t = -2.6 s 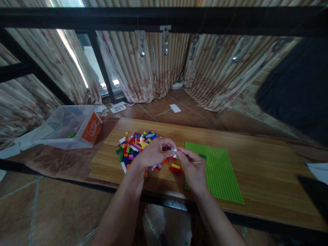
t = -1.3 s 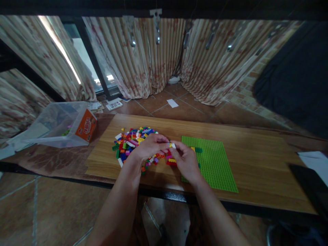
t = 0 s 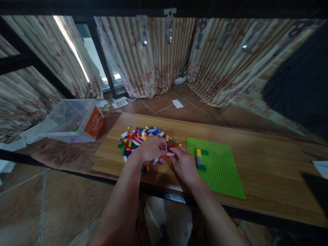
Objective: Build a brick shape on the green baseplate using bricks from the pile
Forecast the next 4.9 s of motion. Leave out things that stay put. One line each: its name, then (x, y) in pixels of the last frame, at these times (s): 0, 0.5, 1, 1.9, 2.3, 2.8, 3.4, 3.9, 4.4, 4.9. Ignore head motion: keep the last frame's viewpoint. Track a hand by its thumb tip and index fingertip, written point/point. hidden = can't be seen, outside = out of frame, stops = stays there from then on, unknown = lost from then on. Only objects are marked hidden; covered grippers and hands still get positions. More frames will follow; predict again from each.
small light blue brick: (166, 149) (174, 147) (202, 145) (168, 154) hidden hidden hidden hidden hidden hidden
gray brick: hidden hidden (138, 163) (138, 163) (138, 163) (144, 159) (225, 156) (210, 165) (208, 167) (207, 167)
left hand: (164, 153)/(167, 152) (176, 151)/(178, 150) (190, 149)/(191, 145) (149, 129)/(150, 127) (144, 125)/(144, 123) (151, 123)/(151, 121) (196, 151)/(199, 150) (201, 164)/(206, 161) (201, 166)/(207, 164) (202, 167)/(208, 167)
right hand: (172, 155)/(167, 152) (176, 151)/(172, 144) (201, 147)/(200, 144) (170, 157)/(167, 151) (137, 172)/(134, 159) (141, 165)/(142, 154) (229, 154)/(224, 153) (216, 164)/(212, 163) (213, 169)/(210, 167) (213, 169)/(209, 168)

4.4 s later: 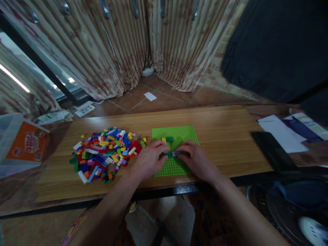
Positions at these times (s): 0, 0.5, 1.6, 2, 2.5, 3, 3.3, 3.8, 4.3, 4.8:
left hand: (166, 156)/(171, 152) (167, 157)/(173, 155) (172, 161)/(173, 158) (168, 162)/(175, 154) (168, 158)/(172, 150) (173, 162)/(177, 154) (175, 163)/(176, 154) (176, 164)/(176, 157) (120, 136)/(123, 128) (107, 128)/(109, 124)
right hand: (179, 155)/(175, 154) (178, 155)/(175, 155) (178, 155)/(175, 156) (180, 152)/(177, 150) (181, 151)/(179, 153) (180, 151)/(177, 153) (179, 151)/(177, 154) (179, 158)/(178, 155) (163, 153)/(163, 152) (121, 166)/(120, 165)

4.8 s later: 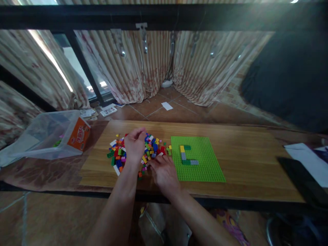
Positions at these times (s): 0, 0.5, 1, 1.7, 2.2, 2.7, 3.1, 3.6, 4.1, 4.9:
small purple brick: hidden (179, 152) (202, 159) (200, 161) (200, 161) (199, 161) (199, 161) hidden hidden (200, 163)
left hand: (146, 132)/(145, 128) (159, 135)/(160, 132) (181, 148)/(185, 149) (185, 154)/(188, 155) (185, 155)/(189, 156) (185, 154)/(187, 154) (187, 156)/(190, 155) (200, 170)/(201, 166) (199, 168)/(201, 165) (150, 130)/(151, 126)
right hand: (151, 166)/(148, 165) (179, 153)/(172, 149) (203, 159)/(199, 158) (202, 159)/(199, 161) (203, 164)/(199, 161) (202, 163)/(198, 162) (202, 163)/(198, 162) (201, 162)/(196, 161) (202, 163)/(196, 162) (199, 156)/(195, 155)

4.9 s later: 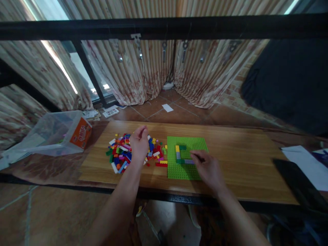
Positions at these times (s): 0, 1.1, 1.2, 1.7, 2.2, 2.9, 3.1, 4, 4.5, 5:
dark blue brick: hidden (128, 160) (128, 160) (130, 154) (162, 144) (193, 141) (200, 144) (189, 148) stops
long light blue brick: hidden hidden hidden (126, 160) (158, 150) hidden hidden (163, 154) stops
left hand: (146, 129)/(147, 127) (91, 128)/(91, 123) (90, 128)/(89, 123) (97, 127)/(99, 123) (163, 143)/(164, 146) (167, 143)/(168, 147) (163, 146)/(164, 149) (163, 146)/(164, 147) (171, 148)/(173, 144) (188, 158)/(188, 148)
right hand: (192, 155)/(189, 154) (135, 166)/(133, 162) (131, 163)/(131, 159) (130, 158)/(131, 152) (161, 148)/(162, 142) (193, 143)/(192, 137) (198, 145)/(198, 141) (193, 146)/(187, 145) stops

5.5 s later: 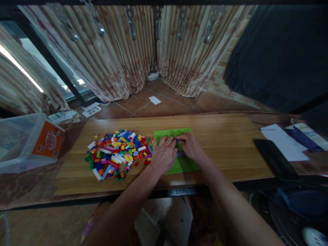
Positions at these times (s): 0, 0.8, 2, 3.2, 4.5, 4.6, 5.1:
small orange brick: hidden hidden hidden hidden (188, 140) (188, 139) (181, 142)
left hand: (176, 149)/(177, 142) (179, 149)/(175, 137) (185, 157)/(178, 143) (114, 120)/(115, 114) (121, 121)/(123, 120) (143, 126)/(146, 125) (173, 149)/(176, 138)
right hand: (180, 141)/(174, 139) (185, 137)/(182, 138) (183, 143)/(183, 142) (158, 146)/(158, 145) (188, 141)/(189, 138) (187, 142)/(187, 138) (181, 144)/(179, 134)

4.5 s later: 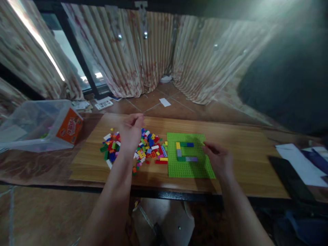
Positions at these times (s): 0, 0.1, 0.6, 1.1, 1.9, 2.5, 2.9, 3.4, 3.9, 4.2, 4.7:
small orange brick: (204, 146) (205, 145) (196, 146) stops
left hand: (143, 117)/(145, 116) (163, 125)/(165, 125) (186, 153)/(191, 142) (188, 154)/(193, 142) (190, 155)/(195, 142) (189, 156)/(194, 142) (188, 154)/(194, 144) (190, 155)/(195, 149) stops
right hand: (204, 147)/(203, 145) (202, 147)/(201, 144) (194, 149)/(193, 138) (196, 148)/(194, 139) (194, 147)/(193, 147) (195, 145)/(192, 147) (201, 145)/(197, 148) (197, 147)/(194, 150) stops

